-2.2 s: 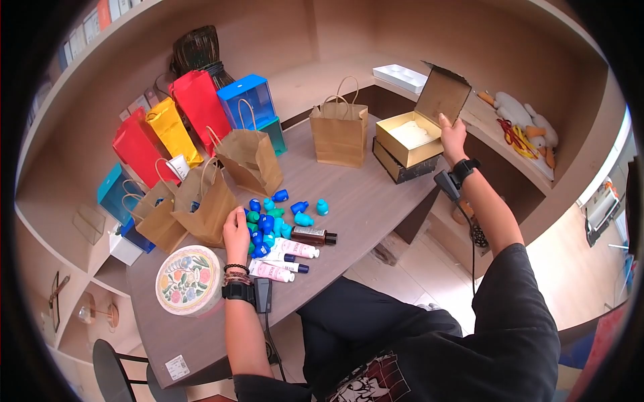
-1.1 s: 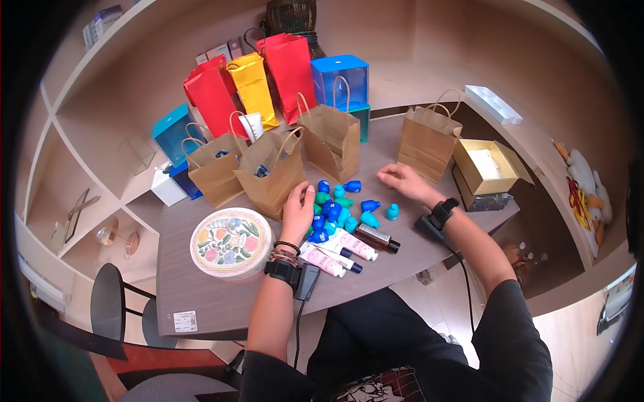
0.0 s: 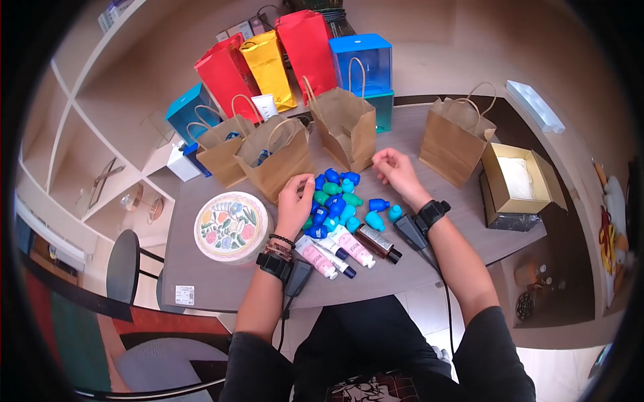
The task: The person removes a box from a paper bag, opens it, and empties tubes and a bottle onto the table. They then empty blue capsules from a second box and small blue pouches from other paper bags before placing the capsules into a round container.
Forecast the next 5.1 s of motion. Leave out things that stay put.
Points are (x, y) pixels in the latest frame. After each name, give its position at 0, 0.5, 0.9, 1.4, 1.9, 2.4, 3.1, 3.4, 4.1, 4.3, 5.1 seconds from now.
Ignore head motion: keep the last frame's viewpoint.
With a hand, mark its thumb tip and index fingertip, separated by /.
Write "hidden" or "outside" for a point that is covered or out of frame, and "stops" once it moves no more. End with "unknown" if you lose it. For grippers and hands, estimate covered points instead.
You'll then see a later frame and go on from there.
brown paper bag: (344, 128) (345, 127) (353, 127) (385, 123) (368, 125) stops
brown paper bag: (276, 158) (276, 158) (276, 158) (276, 158) (276, 158) (290, 151) (306, 150) (312, 148) (311, 142) (315, 137) (315, 137)
small blue zip pouch: hidden hidden hidden hidden hidden (288, 150) (288, 150) (286, 147) (281, 140) (304, 124) (380, 189)
small blue zip pouch: hidden hidden hidden hidden hidden hidden hidden hidden hidden (303, 112) (378, 175)
left hand: (311, 180)/(312, 178) (312, 181)/(313, 178) (314, 182)/(314, 179) (312, 181)/(313, 177) (267, 176)/(247, 171) (282, 173)/(272, 162) (287, 177)/(268, 158) (287, 176)/(267, 156) (285, 179)/(262, 153) (286, 178)/(260, 153) (299, 180)/(281, 166)
right hand: (372, 162)/(372, 167) (364, 169)/(352, 143) (379, 162)/(381, 141) (405, 144)/(414, 131) (416, 138)/(419, 135) (404, 143)/(405, 140) (292, 128)/(286, 118) (297, 163)/(292, 155) (289, 129)/(276, 120) (313, 109)/(307, 98) (398, 174)/(394, 156)

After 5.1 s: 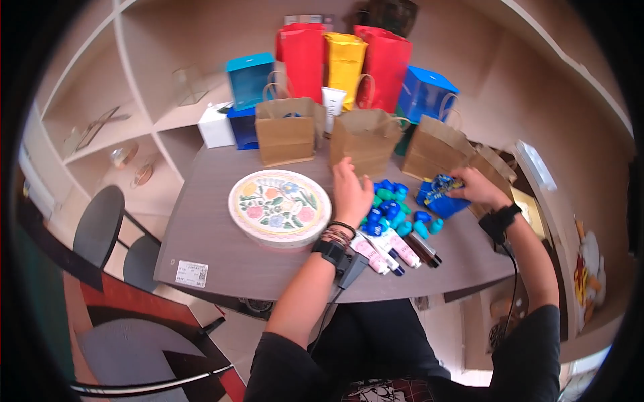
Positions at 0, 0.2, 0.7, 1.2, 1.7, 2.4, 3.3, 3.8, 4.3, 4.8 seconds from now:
small blue zip pouch: hidden hidden hidden hidden (286, 119) (425, 124) (428, 172) (410, 178) (413, 184) (417, 179)
small blue zip pouch: hidden hidden hidden hidden (278, 119) (413, 133) (420, 179) (404, 188) (402, 194) (398, 190)
left hand: (365, 178)/(350, 160) (366, 178)/(352, 162) (365, 180)/(354, 166) (367, 180)/(356, 165) (367, 179)/(355, 165) (366, 180)/(356, 168) (384, 187)/(373, 160) (390, 191)/(375, 155) (400, 203)/(396, 164) (396, 198)/(393, 165)
right hand: (451, 193)/(448, 179) (448, 173)/(445, 160) (306, 96)/(299, 94) (303, 138)/(298, 131) (291, 129)/(287, 117) (435, 149)/(429, 118) (430, 190)/(436, 170) (420, 201)/(426, 170) (414, 207)/(415, 175) (424, 195)/(423, 171)

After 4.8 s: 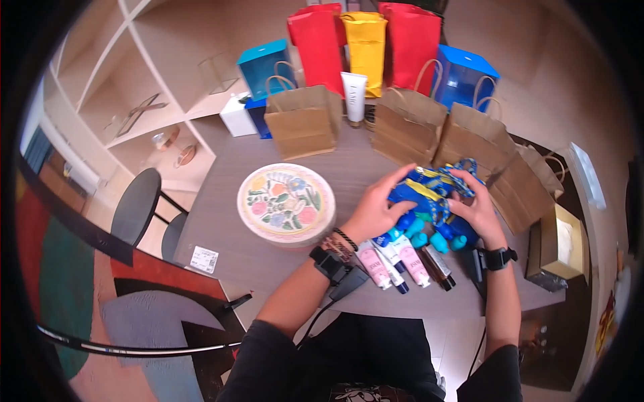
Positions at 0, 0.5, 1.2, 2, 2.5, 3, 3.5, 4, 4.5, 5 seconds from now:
small blue zip pouch: (439, 185) (450, 172) (436, 188) (426, 205) (426, 223) (430, 219) (431, 210) (438, 201) (430, 201) (429, 201)
small blue zip pouch: (415, 196) (409, 181) (381, 180) (368, 179) stops
left hand: (411, 205)/(412, 166) (402, 186)/(396, 173) (373, 176)/(358, 153) (405, 186)/(402, 197) (423, 214)/(421, 211) (432, 219)/(431, 211) (424, 206)/(424, 202) (423, 202)/(425, 199) (416, 195)/(417, 191) (412, 192)/(412, 189)
right hand: (445, 205)/(448, 175) (472, 174)/(468, 176) (462, 182)/(456, 190) (466, 178)/(471, 171) (430, 210)/(440, 212) (436, 216)/(441, 211) (438, 209)/(446, 204) (470, 183)/(475, 182) (457, 195)/(458, 189) (458, 194)/(456, 183)

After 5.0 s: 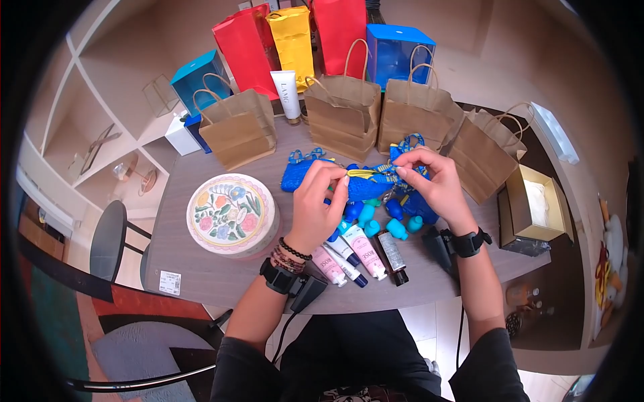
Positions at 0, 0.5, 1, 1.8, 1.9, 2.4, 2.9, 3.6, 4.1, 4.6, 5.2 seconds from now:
small blue zip pouch: (367, 186) (368, 187) (365, 182) (369, 187) (364, 182) (363, 174) (369, 172) (375, 171) (373, 167) (373, 162) (366, 169)
right hand: (399, 173)/(396, 161) (419, 163)/(412, 154) (421, 156)/(417, 139) (397, 163)/(401, 160) (396, 168)/(402, 167) (387, 180)/(396, 174) (383, 183)/(393, 178) (405, 167)/(405, 165) (408, 158)/(395, 164) (399, 166)/(403, 163) (392, 175)/(396, 173)

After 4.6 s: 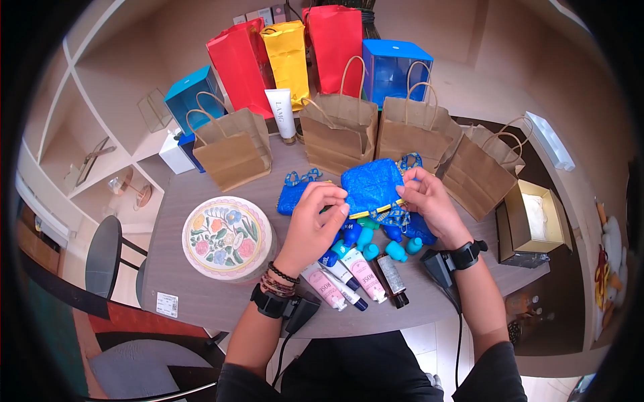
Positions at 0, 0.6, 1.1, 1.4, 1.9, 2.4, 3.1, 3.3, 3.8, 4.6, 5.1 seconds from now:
small blue zip pouch: (372, 187) (366, 195) (362, 193) (379, 192) (418, 143) (391, 168) (367, 191) stops
small blue zip pouch: (295, 197) (295, 197) (295, 197) (295, 197) (311, 195) (310, 194) (347, 199) (363, 230) (357, 217) (355, 220) (353, 223)
left hand: (349, 210)/(348, 199) (339, 209)/(337, 193) (342, 208)/(338, 196) (347, 210)/(341, 198) (316, 200)/(304, 185) (320, 204)/(296, 189) (330, 200)/(326, 187) (346, 208)/(349, 203) (334, 196)/(345, 195) (353, 204)/(352, 187) (353, 214)/(353, 208)
right hand: (398, 188)/(401, 184) (390, 198)/(395, 195) (392, 196)/(393, 184) (395, 192)/(395, 183) (426, 163)/(426, 150) (414, 174)/(426, 148) (391, 199)/(392, 174) (381, 208)/(382, 180) (389, 213)/(398, 209) (392, 218)/(396, 213) (387, 222)/(391, 218)

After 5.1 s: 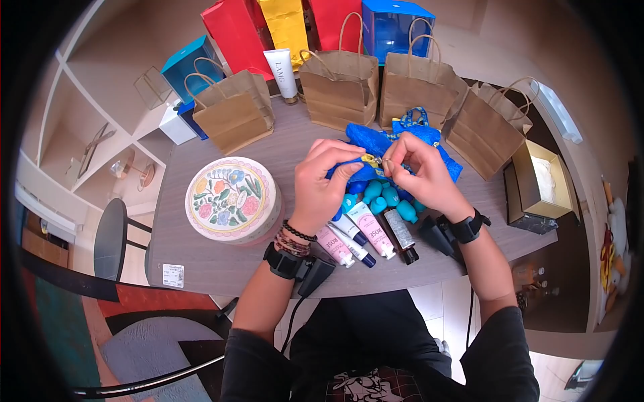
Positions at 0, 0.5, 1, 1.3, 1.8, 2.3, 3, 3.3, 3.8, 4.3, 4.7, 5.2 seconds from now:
small blue zip pouch: (446, 168) (446, 168) (446, 168) (446, 168) (446, 168) (446, 168) (446, 168) (436, 180) (435, 146) (415, 155) (404, 163) (406, 161)
small blue zip pouch: (358, 170) (352, 157) (360, 147) (358, 142) (349, 146) (349, 140) (287, 128) (280, 126) (277, 146) stops
left hand: (358, 163)/(358, 157) (332, 147)/(330, 144) (339, 144)/(346, 127) (325, 144)/(335, 128) (329, 148)/(319, 116) (329, 145)/(313, 112) (295, 135)/(277, 134) (291, 137)/(268, 131) (343, 150)/(342, 140) (374, 174)/(378, 155) (377, 172)/(376, 151) (370, 167)/(371, 161)
right hand: (394, 172)/(397, 168) (396, 150)/(394, 154) (391, 151)/(388, 148) (387, 158)/(389, 152) (381, 174)/(376, 165) (388, 162)/(378, 153) (433, 132)/(436, 128) (430, 156)/(442, 147) (430, 132)/(438, 117) (400, 163)/(401, 141) (390, 176)/(389, 147) (391, 171)/(393, 149)

